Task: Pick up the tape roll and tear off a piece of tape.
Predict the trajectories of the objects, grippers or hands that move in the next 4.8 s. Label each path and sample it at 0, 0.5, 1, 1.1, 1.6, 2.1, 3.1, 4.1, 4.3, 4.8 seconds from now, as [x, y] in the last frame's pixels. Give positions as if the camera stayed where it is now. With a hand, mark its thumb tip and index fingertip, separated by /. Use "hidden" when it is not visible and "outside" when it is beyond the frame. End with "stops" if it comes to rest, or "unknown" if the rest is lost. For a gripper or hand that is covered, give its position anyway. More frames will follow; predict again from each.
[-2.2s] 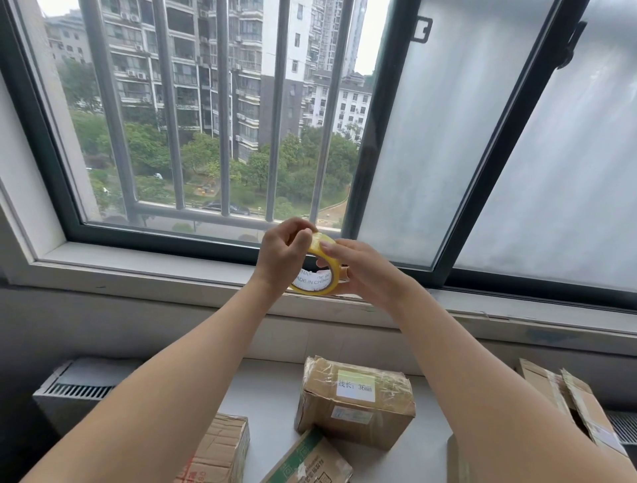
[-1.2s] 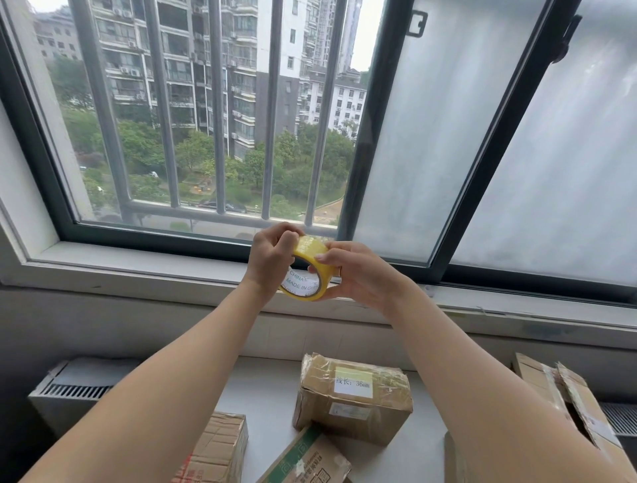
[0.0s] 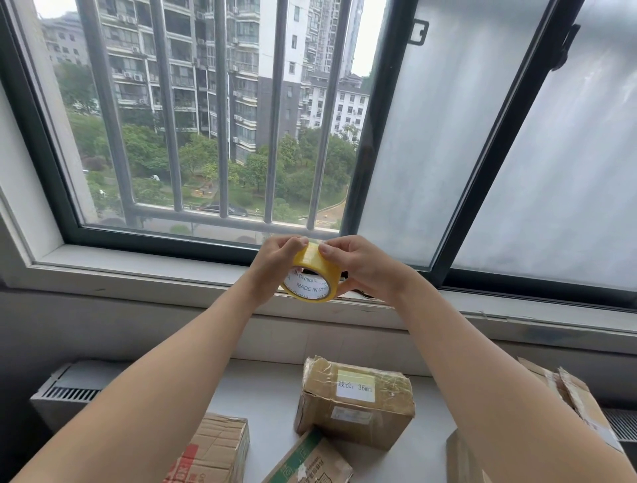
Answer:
yellow tape roll: [312, 273] [314, 276] [312, 275] [311, 276] [309, 279] [307, 282] [312, 290] stops
left hand: [308, 240]/[310, 258] [308, 246]/[304, 261] [305, 241]/[306, 258] [305, 241]/[306, 257] [300, 246]/[303, 257] [300, 249]/[305, 261] [315, 250]/[321, 266] stops
right hand: [317, 248]/[311, 263] [310, 257]/[310, 269] [316, 253]/[308, 265] [314, 250]/[307, 264] [323, 261]/[308, 267] [301, 268]/[302, 279] [301, 264]/[319, 257] [308, 258]/[319, 249] [311, 257]/[322, 255] [307, 258]/[316, 249]

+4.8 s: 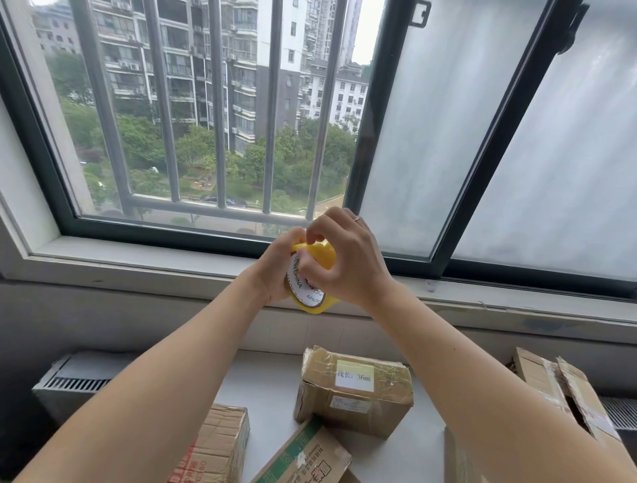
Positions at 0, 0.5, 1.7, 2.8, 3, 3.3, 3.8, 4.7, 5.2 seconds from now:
yellow tape roll: [312, 279] [312, 275] [315, 279] [321, 281] stops
left hand: [314, 239]/[322, 252] [312, 239]/[326, 253] [317, 243]/[324, 254] [324, 247]/[330, 260] stops
right hand: [304, 248]/[314, 239] [303, 244]/[315, 234] [310, 247]/[319, 242] [327, 235]/[335, 243] [338, 233]/[339, 244] [348, 236]/[341, 245] [352, 237]/[341, 242] [355, 236]/[348, 248] [354, 238]/[342, 246]

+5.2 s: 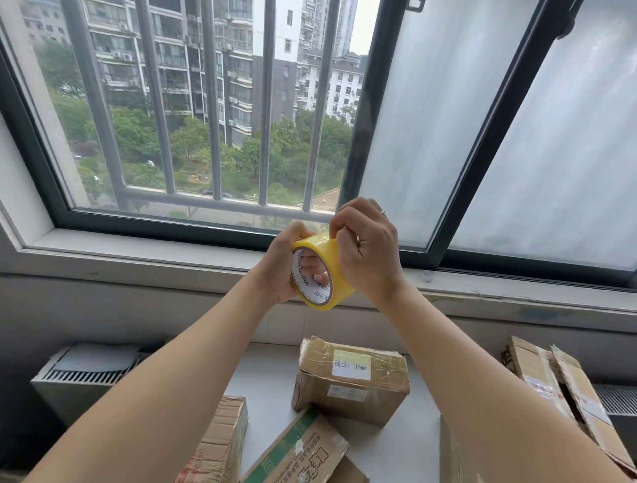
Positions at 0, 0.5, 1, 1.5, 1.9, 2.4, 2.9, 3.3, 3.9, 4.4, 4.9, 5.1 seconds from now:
yellow tape roll: [320, 271] [320, 274] [320, 275] [322, 272] [312, 272] [310, 276] [308, 283] [306, 283] [304, 289] [304, 285] [309, 281] [309, 282]
left hand: [324, 238]/[318, 248] [321, 238]/[314, 249] [318, 241]/[312, 250] [317, 240]/[302, 248] [311, 234]/[314, 245] [312, 239]/[306, 251] [317, 242]/[310, 258] [320, 243]/[314, 261] [321, 249]/[308, 268] [321, 241]/[311, 263] [322, 237]/[316, 256] [327, 240]/[321, 260]
right hand: [349, 226]/[337, 235] [349, 230]/[332, 235] [348, 233]/[334, 235] [354, 236]/[340, 235] [310, 248]/[305, 270] [311, 267]/[299, 275] [304, 259]/[292, 281] [309, 254]/[288, 277] [290, 276]/[287, 288] [290, 258]/[285, 277] [294, 267]/[286, 272] [293, 251]/[286, 272]

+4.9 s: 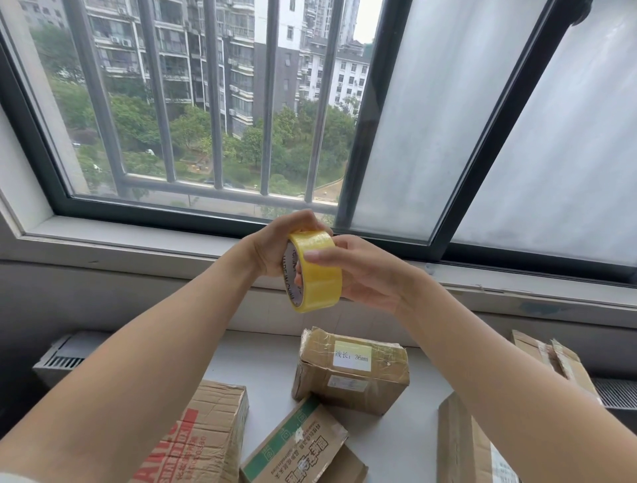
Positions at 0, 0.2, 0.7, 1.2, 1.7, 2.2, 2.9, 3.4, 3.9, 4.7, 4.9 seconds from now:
yellow tape roll: [313, 272] [313, 273] [311, 273] [308, 277] [311, 274] [308, 271] [311, 276] [319, 252] [310, 248] [317, 241] [319, 244]
left hand: [326, 227]/[320, 247] [330, 230]/[325, 250] [322, 229]/[314, 245] [326, 233]/[313, 251] [326, 229]/[312, 247] [321, 229]/[320, 246] [328, 237]/[315, 251] [307, 221]/[300, 239] [291, 222]/[289, 243] [301, 223]/[294, 242] [304, 227]/[293, 243]
right hand: [297, 257]/[289, 263] [296, 241]/[289, 263] [292, 268]/[287, 266] [295, 250]/[287, 271] [299, 261]/[292, 269] [318, 223]/[298, 256] [297, 280]/[297, 279] [334, 222]/[337, 247] [322, 220]/[317, 239] [336, 245]/[321, 244] [329, 241]/[324, 246]

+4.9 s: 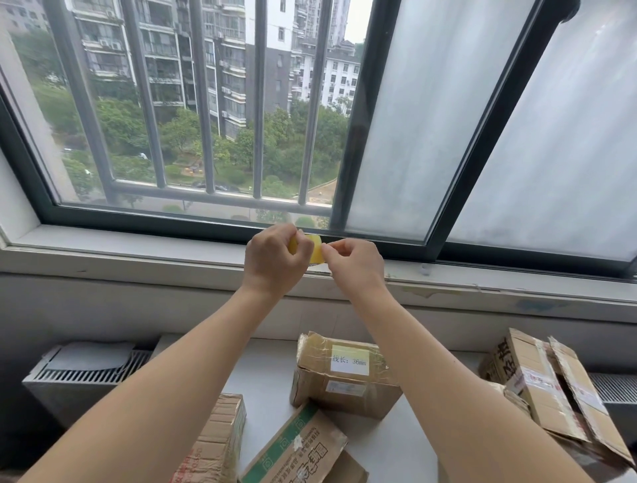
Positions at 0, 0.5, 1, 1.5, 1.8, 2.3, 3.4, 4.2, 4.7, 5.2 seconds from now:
yellow tape roll: [313, 249] [313, 251] [312, 247] [315, 251] [315, 251] [313, 256] [324, 267] [323, 286] [343, 310] [384, 326]
left hand: [297, 232]/[286, 249] [301, 235]/[291, 251] [296, 229]/[287, 247] [302, 235]/[292, 253] [304, 235]/[293, 252] [295, 238]/[286, 258] [308, 248]/[296, 269] [307, 263]/[296, 284] [332, 281]/[319, 304] [373, 298]/[365, 321]
right hand: [323, 245]/[318, 250] [328, 246]/[325, 253] [338, 231]/[326, 241] [327, 234]/[326, 247] [332, 237]/[329, 248] [351, 227]/[337, 242] [343, 249]/[344, 260] [325, 271]/[331, 283] [360, 293]/[367, 312] [394, 313]/[405, 330]

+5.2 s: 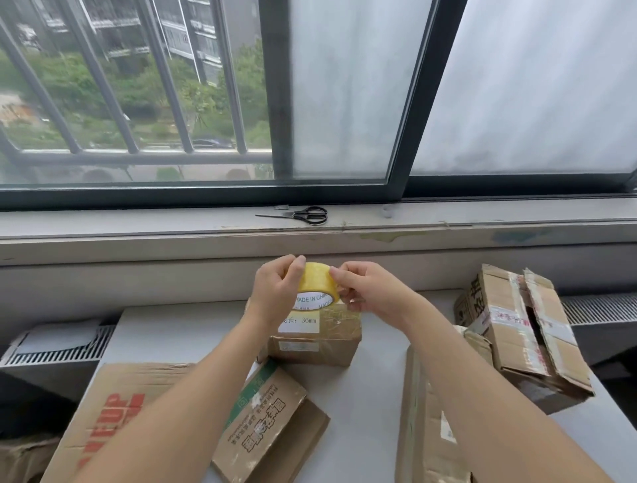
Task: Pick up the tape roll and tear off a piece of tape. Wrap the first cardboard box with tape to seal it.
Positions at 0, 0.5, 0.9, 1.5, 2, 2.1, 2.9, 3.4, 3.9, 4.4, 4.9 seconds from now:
yellow tape roll: [315, 287] [339, 290] [346, 289] [350, 294] [336, 274] [348, 287] [410, 294] [407, 314] [398, 314] [358, 304] [354, 310]
small taped cardboard box with a white and yellow label: [309, 335] [309, 335] [309, 335] [309, 335] [309, 335] [309, 335] [297, 329] [294, 327] [310, 331] [302, 325] [305, 322]
left hand: [302, 256]/[292, 283] [324, 263]/[318, 290] [331, 262]/[326, 288] [338, 272]/[337, 286] [315, 251]/[319, 284] [333, 247]/[333, 297] [351, 338]/[346, 315] [326, 341]/[324, 297] [328, 339]/[333, 301] [272, 327]/[267, 301] [267, 320]/[256, 318]
right hand: [327, 270]/[340, 287] [350, 276]/[358, 284] [360, 278]/[358, 279] [359, 265]/[375, 281] [416, 237]/[430, 246] [416, 230]/[426, 240] [413, 220]/[431, 236] [416, 249]/[429, 265] [388, 252]/[401, 265] [363, 246]/[377, 260] [350, 248]/[362, 260]

